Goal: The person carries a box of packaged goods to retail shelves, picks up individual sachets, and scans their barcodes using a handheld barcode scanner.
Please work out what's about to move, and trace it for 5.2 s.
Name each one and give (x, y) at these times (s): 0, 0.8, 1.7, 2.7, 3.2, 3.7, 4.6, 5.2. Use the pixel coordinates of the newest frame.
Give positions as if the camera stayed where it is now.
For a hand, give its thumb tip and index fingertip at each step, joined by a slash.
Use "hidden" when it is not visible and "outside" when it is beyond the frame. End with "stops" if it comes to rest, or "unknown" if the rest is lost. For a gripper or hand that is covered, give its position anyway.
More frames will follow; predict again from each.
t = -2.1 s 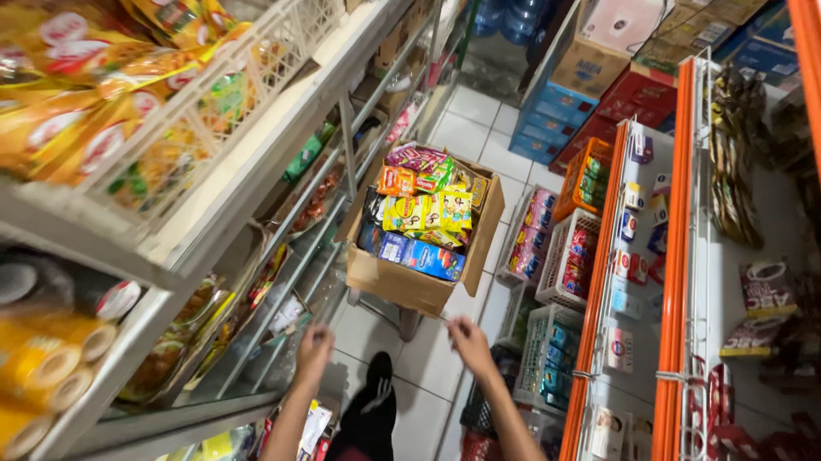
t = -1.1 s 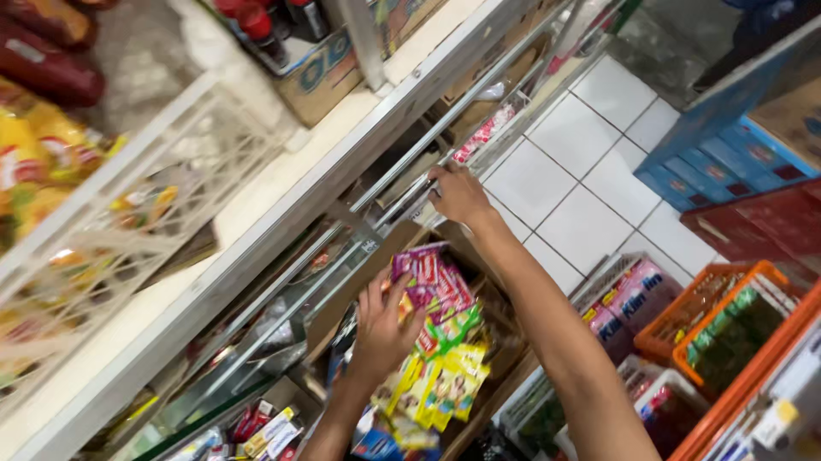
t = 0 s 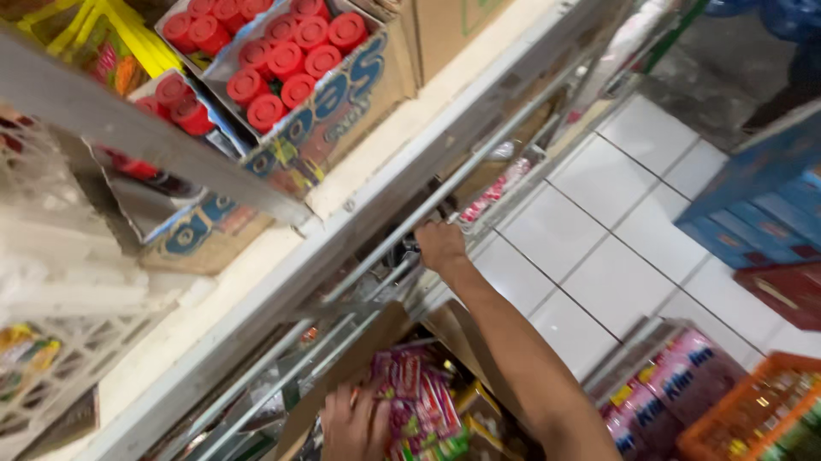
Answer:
cardboard box of packaged goods: (410, 397) (410, 397) (438, 386) (486, 316) (453, 403) (464, 405) outside outside
black handheld barcode scanner: hidden outside outside (550, 418) outside outside outside outside
left hand: (389, 408)/(386, 384) outside (322, 406)/(326, 379) (397, 319)/(401, 312) (349, 440)/(361, 425) (357, 431)/(363, 424) outside outside
right hand: (429, 250)/(426, 238) outside outside (525, 408)/(529, 408) outside outside outside outside

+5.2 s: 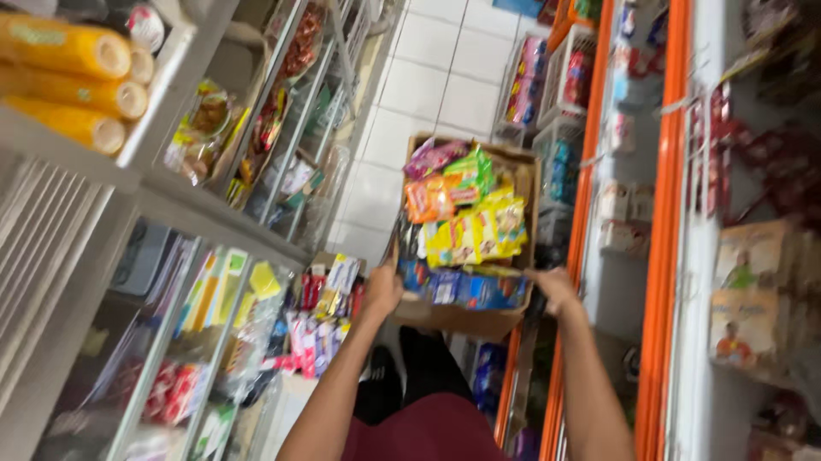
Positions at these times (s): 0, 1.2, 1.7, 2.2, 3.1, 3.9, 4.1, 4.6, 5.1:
cardboard box of packaged goods: (468, 233) (473, 225) (480, 239) (476, 249) (476, 259) (450, 346) (447, 348) (429, 376) (421, 397)
black handheld barcode scanner: (546, 262) (553, 260) (560, 272) (555, 281) (553, 283) (537, 379) (538, 386) (519, 404) (513, 432)
brown plastic stool: hidden hidden (379, 257) (378, 251) (372, 275) hidden hidden hidden hidden
left hand: (393, 276)/(394, 267) (398, 271)/(395, 264) (408, 291)/(403, 282) (403, 301)/(401, 291) (404, 311)/(400, 304) (375, 414)/(371, 398) (371, 422)/(369, 408) (356, 429)/(357, 418) (340, 453)/(347, 416)
right hand: (524, 265)/(525, 270) (531, 270)/(534, 278) (534, 281)/(538, 279) (529, 297)/(532, 297) (520, 302)/(535, 295) (511, 394)/(515, 381) (512, 400)/(513, 387) (496, 417)/(499, 412) (488, 445)/(492, 436)

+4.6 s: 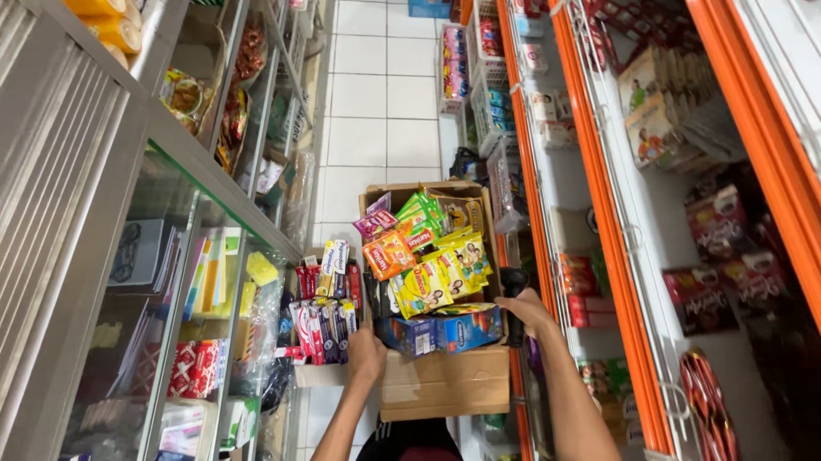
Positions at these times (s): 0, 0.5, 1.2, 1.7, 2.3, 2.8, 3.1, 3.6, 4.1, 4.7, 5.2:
cardboard box of packaged goods: (431, 292) (428, 312) (427, 316) (431, 342) (433, 349) (435, 338) (405, 348) stops
black handheld barcode scanner: (513, 284) (513, 308) (511, 324) (521, 359) (525, 360) (533, 364) (529, 379) (278, 430) (329, 442) (297, 423) outside
orange drink sachet: hidden hidden hidden (322, 378) (322, 378) (322, 378) (322, 378) (322, 378) (322, 378) (324, 421) (291, 430)
left hand: (373, 339)/(372, 330) (363, 356)/(363, 325) (362, 376)/(364, 368) (365, 416)/(363, 401) (374, 354)/(347, 330) (350, 320)/(337, 303) (281, 403)/(280, 395) (279, 457)/(282, 453) (310, 413)/(304, 406) (309, 431)/(299, 419) (283, 434)/(285, 433)
right hand: (496, 300)/(498, 298) (494, 324)/(496, 319) (492, 343)/(492, 339) (498, 378)/(499, 366) (503, 377)/(504, 365) (511, 371)/(520, 370) (508, 396)/(516, 394) (277, 454)/(280, 441) (331, 459)/(327, 440) (301, 443)/(300, 425) outside/(301, 444)

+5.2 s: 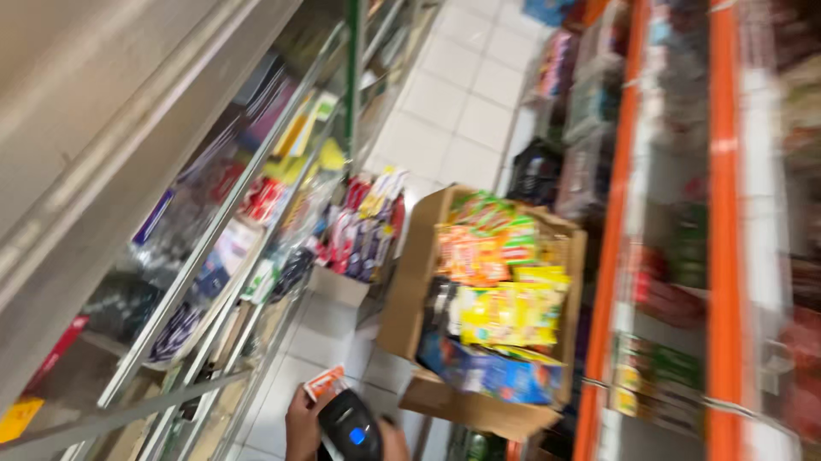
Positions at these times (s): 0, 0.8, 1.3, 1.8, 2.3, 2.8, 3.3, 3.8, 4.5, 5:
black handheld barcode scanner: (350, 428) outside outside outside outside outside outside outside outside outside
orange drink sachet: (325, 383) (525, 427) outside outside outside outside hidden hidden hidden hidden
orange drink sachet: hidden hidden outside outside outside outside outside outside outside (577, 378)
left hand: (333, 383)/(332, 382) outside outside outside outside outside outside outside (503, 363)/(504, 315) (491, 350)/(495, 337)
right hand: (354, 432)/(366, 397) outside outside outside outside outside outside outside outside outside

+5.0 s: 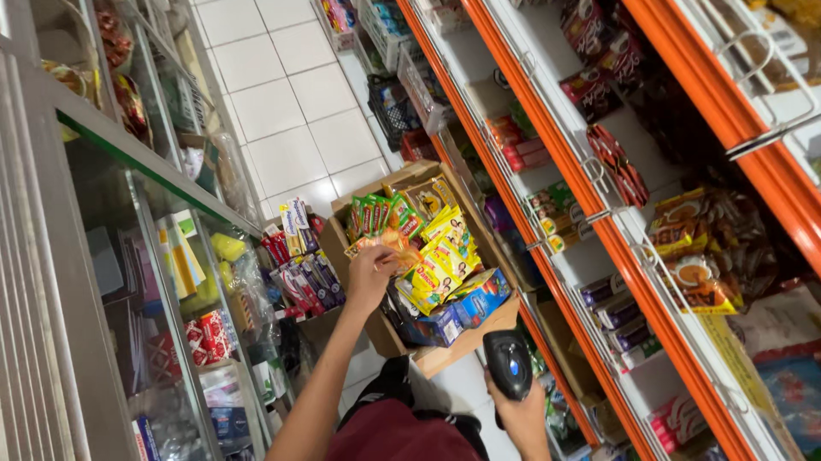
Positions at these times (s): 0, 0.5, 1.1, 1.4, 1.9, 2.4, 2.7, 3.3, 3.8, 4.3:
black handheld barcode scanner: (508, 364) (460, 357) (491, 344) (582, 380) outside outside outside (625, 456) (475, 358) (474, 349)
orange drink sachet: (398, 254) (451, 282) (531, 300) (629, 361) outside hidden hidden hidden hidden hidden
left hand: (397, 262)/(394, 252) (413, 297)/(431, 290) (470, 321)/(473, 315) (520, 332)/(526, 325) (716, 423)/(705, 417) (748, 436)/(747, 424) (791, 445)/(794, 432) (533, 376)/(544, 366) (373, 275)/(370, 221) (374, 259)/(371, 236)
right hand: (487, 379)/(490, 371) (448, 384)/(457, 364) (465, 344)/(495, 334) (550, 365)/(550, 362) outside outside outside outside/(600, 450) (461, 380)/(465, 376) (460, 371)/(467, 361)

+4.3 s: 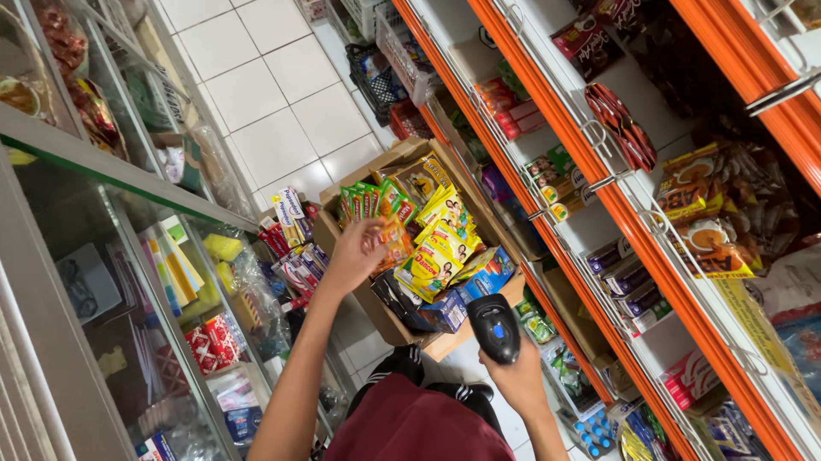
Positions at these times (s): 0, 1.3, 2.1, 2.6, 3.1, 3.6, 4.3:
black handheld barcode scanner: (494, 328) (652, 412) outside (681, 447) (515, 337) (499, 335) (587, 386)
orange drink sachet: (390, 238) (634, 385) hidden hidden hidden hidden hidden
orange drink sachet: hidden (391, 232) (391, 232) (391, 232) (391, 232) (381, 241) (545, 311)
left hand: (384, 248)/(379, 225) (629, 379)/(634, 365) outside (620, 336)/(636, 328) (379, 239)/(363, 214) (390, 267)/(388, 259) (512, 327)/(522, 324)
right hand: (481, 350)/(488, 340) (613, 403)/(621, 396) outside (655, 451)/(654, 447) (499, 353)/(510, 347) (483, 354)/(492, 340) (572, 414)/(589, 386)

